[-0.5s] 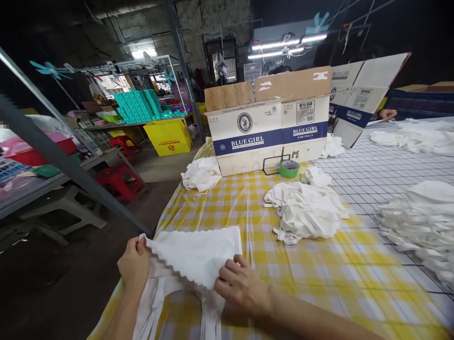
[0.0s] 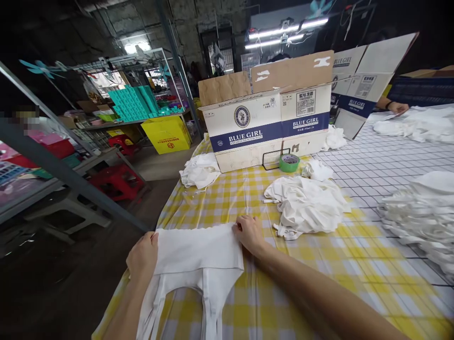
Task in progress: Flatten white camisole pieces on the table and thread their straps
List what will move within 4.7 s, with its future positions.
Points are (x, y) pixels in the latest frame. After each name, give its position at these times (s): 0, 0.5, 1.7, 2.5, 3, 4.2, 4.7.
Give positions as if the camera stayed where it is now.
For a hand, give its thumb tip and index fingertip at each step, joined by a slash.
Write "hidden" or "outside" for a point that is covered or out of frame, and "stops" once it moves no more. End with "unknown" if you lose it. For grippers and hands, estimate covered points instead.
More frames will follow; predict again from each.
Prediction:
white camisole: (195, 257) (182, 265) stops
white camisole: hidden (310, 199) (401, 272) (318, 281) (342, 272) (351, 273) (303, 267)
right hand: (237, 225)/(238, 230) (279, 212)/(279, 201) outside/(444, 207) (405, 266)/(373, 281) (439, 240)/(427, 252) outside (358, 257)/(350, 252)

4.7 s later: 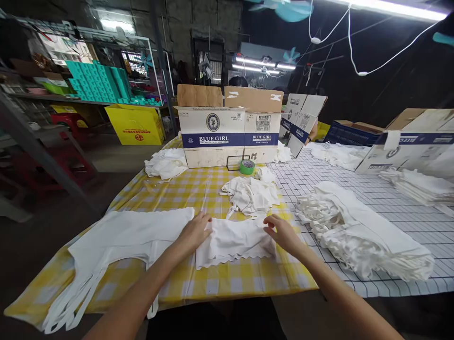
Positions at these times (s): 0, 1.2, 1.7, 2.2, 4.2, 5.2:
white camisole: (236, 241) (264, 263) (269, 257) (278, 203) (241, 248) (240, 245)
left hand: (213, 232)/(215, 225) (296, 237)/(299, 232) (291, 201)/(286, 203) (216, 160)/(210, 157) (209, 228)/(208, 222) (205, 227)/(211, 219)
right hand: (268, 228)/(265, 225) (281, 300)/(280, 306) (276, 312)/(267, 304) (374, 211)/(371, 205) (273, 220)/(278, 229) (274, 221)/(276, 224)

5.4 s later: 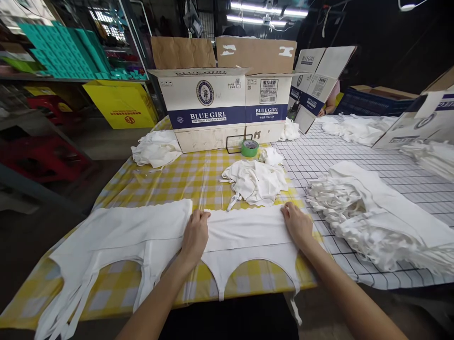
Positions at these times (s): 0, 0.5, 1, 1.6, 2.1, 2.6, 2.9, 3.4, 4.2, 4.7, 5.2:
white camisole: (247, 236) (251, 235) (240, 238) (239, 234) (240, 236) (248, 246) (247, 240) (243, 237) (239, 236) stops
left hand: (204, 221)/(210, 214) (229, 249)/(233, 229) (280, 258)/(286, 238) unknown
right hand: (285, 209)/(287, 207) (294, 227)/(291, 217) (295, 296)/(290, 294) outside outside (396, 311)/(386, 311) (340, 281)/(334, 265) (314, 254)/(300, 249) (281, 237)/(275, 237) (280, 238)/(273, 238) (286, 245)/(278, 242)

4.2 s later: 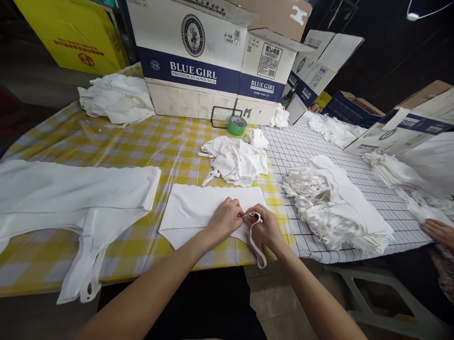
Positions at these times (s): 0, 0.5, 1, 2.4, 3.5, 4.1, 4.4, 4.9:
white camisole: (209, 213) (208, 213) (210, 212) (221, 218) (208, 237) (198, 239) (204, 229) (210, 223)
left hand: (242, 217)/(245, 220) (242, 217)/(242, 220) (243, 217)/(245, 221) (188, 229)/(198, 210) (189, 239)/(199, 214) (209, 309)/(215, 321) (203, 273)/(203, 292) (194, 238)/(199, 236)
right hand: (252, 217)/(246, 216) (251, 218)/(244, 217) (256, 225)/(248, 222) (247, 291)/(251, 277) outside (214, 300)/(212, 326) (206, 292)/(207, 274) (207, 242)/(202, 245)

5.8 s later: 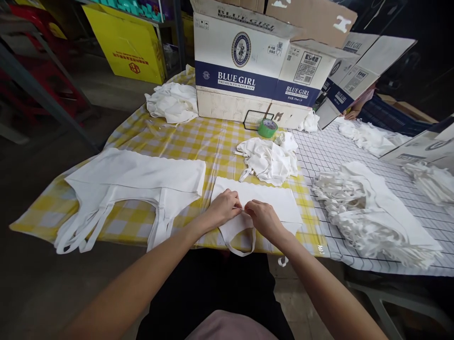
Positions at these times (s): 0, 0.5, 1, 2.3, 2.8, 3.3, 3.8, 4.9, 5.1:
white camisole: (255, 204) (256, 203) (256, 204) (255, 206) (269, 206) (71, 208) (147, 180) (134, 176) (134, 176)
white camisole: hidden hidden hidden hidden hidden hidden hidden (264, 156) (277, 149)
left hand: (242, 209)/(243, 214) (242, 209)/(242, 214) (240, 213)/(242, 214) (218, 184)/(217, 184) (202, 189)/(205, 186) unknown
right hand: (250, 210)/(247, 214) (250, 209)/(246, 213) (248, 222)/(247, 218) (290, 192)/(292, 192) (320, 202)/(320, 203) (195, 178)/(200, 186) (197, 166)/(197, 170) (269, 143)/(265, 146) (294, 129)/(285, 135)

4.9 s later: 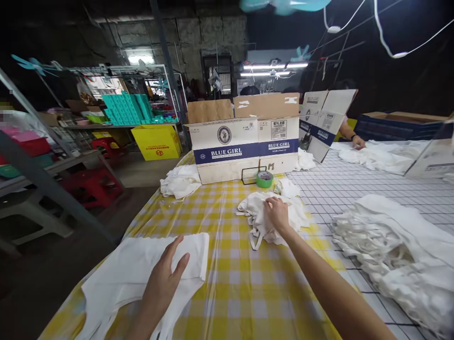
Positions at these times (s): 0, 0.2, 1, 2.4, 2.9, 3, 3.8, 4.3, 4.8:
white camisole: (266, 215) (272, 212) (299, 282) (246, 309) (254, 272) (255, 273) (256, 324) outside outside
left hand: (188, 254)/(184, 236) (231, 249)/(226, 230) (254, 238)/(259, 226) (227, 258)/(227, 263) (228, 321)/(234, 295) (230, 326)/(234, 309) (260, 282)/(271, 294) outside (194, 332)/(184, 335)
right hand: (267, 202)/(265, 205) (280, 190)/(277, 195) (356, 210)/(347, 215) (271, 264)/(273, 273) (282, 320)/(273, 306) (281, 323)/(277, 319) (271, 305)/(280, 315) (258, 328)/(246, 319) outside/(291, 328)

